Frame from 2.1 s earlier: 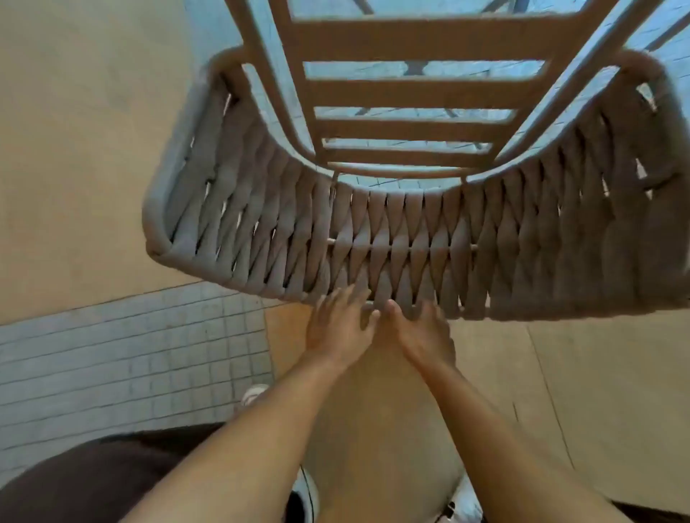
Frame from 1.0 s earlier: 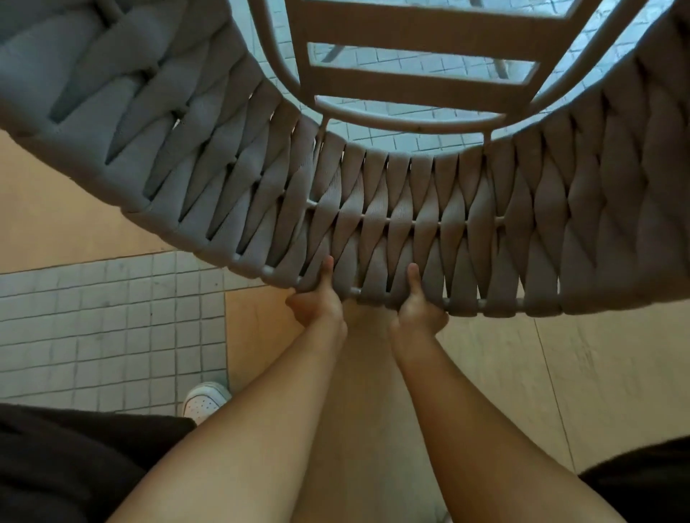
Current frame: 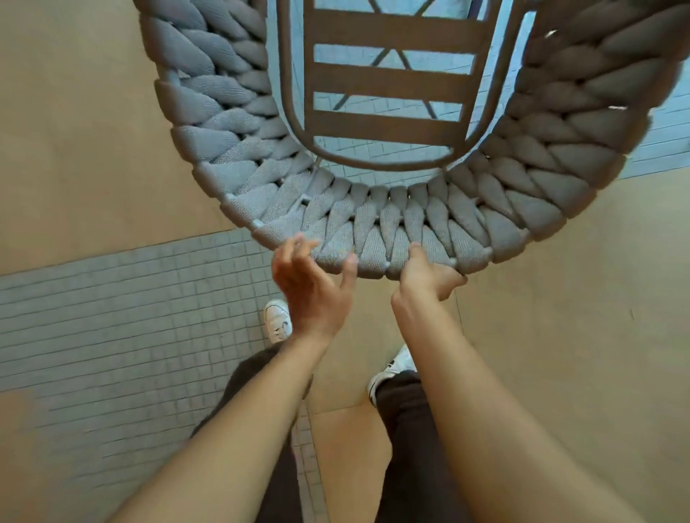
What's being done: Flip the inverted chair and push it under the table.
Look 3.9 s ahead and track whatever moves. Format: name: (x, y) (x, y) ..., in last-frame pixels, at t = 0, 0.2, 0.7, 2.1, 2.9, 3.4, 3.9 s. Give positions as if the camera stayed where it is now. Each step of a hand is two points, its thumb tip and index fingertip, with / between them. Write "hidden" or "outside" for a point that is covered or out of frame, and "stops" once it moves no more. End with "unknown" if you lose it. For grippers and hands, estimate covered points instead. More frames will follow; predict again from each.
woven chair with slatted seat: (388, 135) (391, 95) (394, 38) outside outside outside outside
left hand: (352, 258)/(315, 241) (357, 266)/(349, 215) (345, 157)/(334, 130) (345, 66)/(348, 50) outside outside outside
right hand: (413, 243)/(443, 262) (420, 218)/(448, 240) (404, 115)/(508, 109) (369, 85)/(393, 90) outside outside outside

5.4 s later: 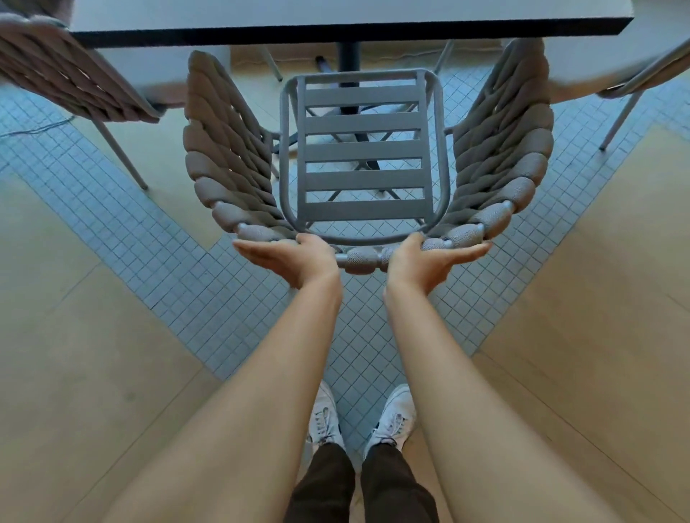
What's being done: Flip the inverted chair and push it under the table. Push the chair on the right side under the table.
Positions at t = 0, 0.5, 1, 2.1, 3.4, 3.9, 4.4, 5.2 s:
woven chair with slatted seat: (364, 167) (365, 170) (357, 183) stops
left hand: (300, 242)/(235, 246) (295, 248)/(230, 248) (329, 254)/(293, 229) outside/(673, 241) outside outside outside outside
right hand: (417, 240)/(494, 247) (414, 249)/(483, 255) (403, 252)/(488, 246) outside outside outside outside outside

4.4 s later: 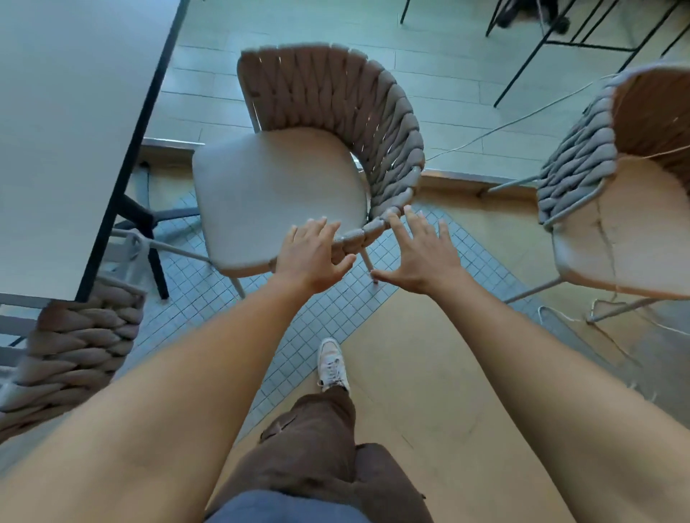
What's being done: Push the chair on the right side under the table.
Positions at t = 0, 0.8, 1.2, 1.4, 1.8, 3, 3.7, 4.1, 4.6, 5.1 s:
woven chair with cushioned seat: (313, 173) (313, 173) (313, 173) (314, 171) (296, 167) (272, 175) (283, 174) (268, 179) (259, 181) (267, 179)
left hand: (353, 254)/(336, 219) (396, 227)/(377, 208) (398, 224)/(382, 219) (397, 222)/(381, 217) (361, 226)/(346, 220) (366, 187)/(346, 187) (369, 199)/(349, 198) (350, 205)/(332, 197) (341, 208)/(322, 203) (350, 211)/(327, 200)
right hand: (369, 269)/(392, 206) (404, 225)/(385, 184) (406, 213)/(398, 202) (403, 211)/(397, 202) (366, 218)/(367, 208) (370, 156)/(362, 160) (377, 174)/(368, 172) (360, 176)/(352, 172) (349, 183)/(343, 177) (359, 187)/(347, 183)

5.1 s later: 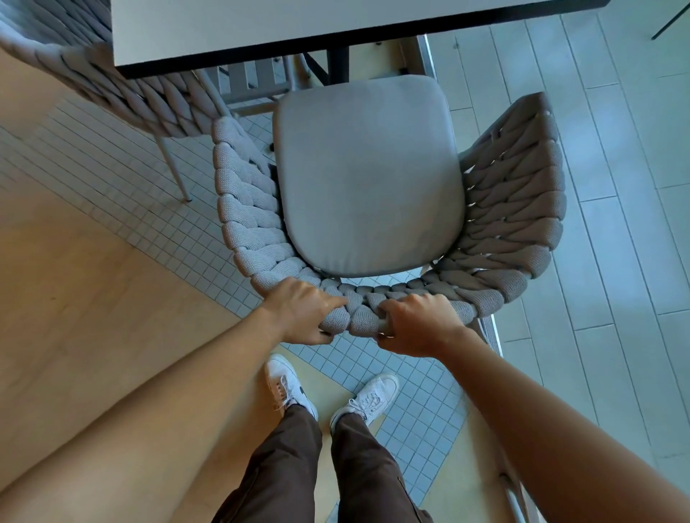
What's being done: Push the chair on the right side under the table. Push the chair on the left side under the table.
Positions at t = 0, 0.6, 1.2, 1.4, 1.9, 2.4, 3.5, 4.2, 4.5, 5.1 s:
left hand: (336, 332)/(350, 294) (410, 340)/(385, 304) (407, 340)/(388, 298) (368, 309)/(350, 271) (201, 313)/(186, 264) outside outside outside outside outside
right hand: (375, 336)/(383, 314) (439, 325)/(452, 306) (422, 339)/(439, 306) (401, 314)/(415, 280) (223, 329)/(258, 252) outside/(15, 191) outside outside outside outside

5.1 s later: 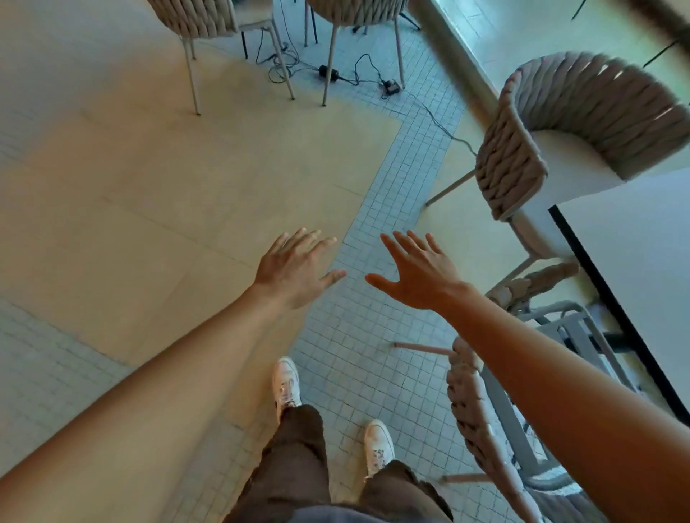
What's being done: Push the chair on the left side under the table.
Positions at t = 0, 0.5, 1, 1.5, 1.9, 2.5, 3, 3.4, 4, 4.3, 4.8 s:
woven chair with cushioned seat: (566, 151) (566, 151) (566, 151) (566, 151) (566, 151) (566, 151) (566, 151) (573, 129) (589, 143) (599, 153) (605, 156)
left hand: (343, 269)/(329, 234) (343, 178)/(347, 154) (403, 118)/(409, 100) (438, 53)/(446, 41) (461, 19)/(473, 15) (510, 44)/(522, 44) (513, 73)/(539, 79) (523, 73)/(530, 81) (543, 87)/(550, 98) (554, 95)/(560, 107) (545, 102)/(560, 117)
right hand: (368, 274)/(385, 228) (369, 191)/(403, 168) (432, 142)/(464, 129) (469, 82)/(505, 78) (478, 56)/(515, 62) (506, 74)/(533, 86) (505, 83)/(518, 98) (501, 86)/(508, 97) (524, 96)/(530, 111) (536, 104)/(541, 122) (542, 111)/(548, 129)

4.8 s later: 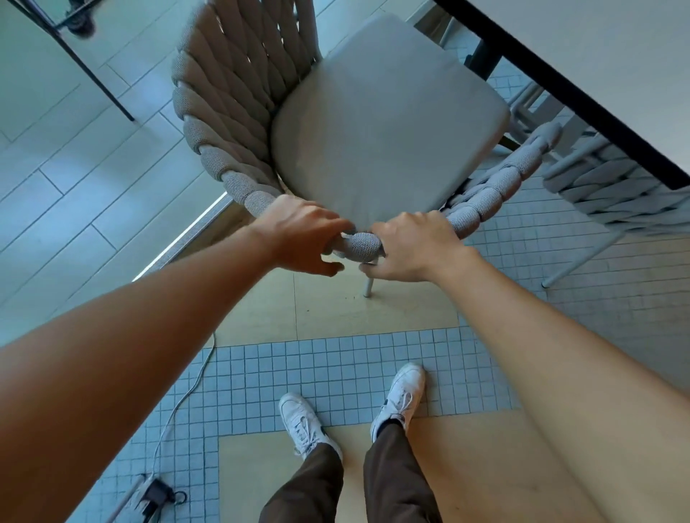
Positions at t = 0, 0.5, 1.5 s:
left hand: (347, 265)/(356, 227) (381, 249)/(367, 228) (259, 210)/(281, 187)
right hand: (361, 263)/(379, 238) (396, 259)/(424, 234) (276, 236)/(316, 237)

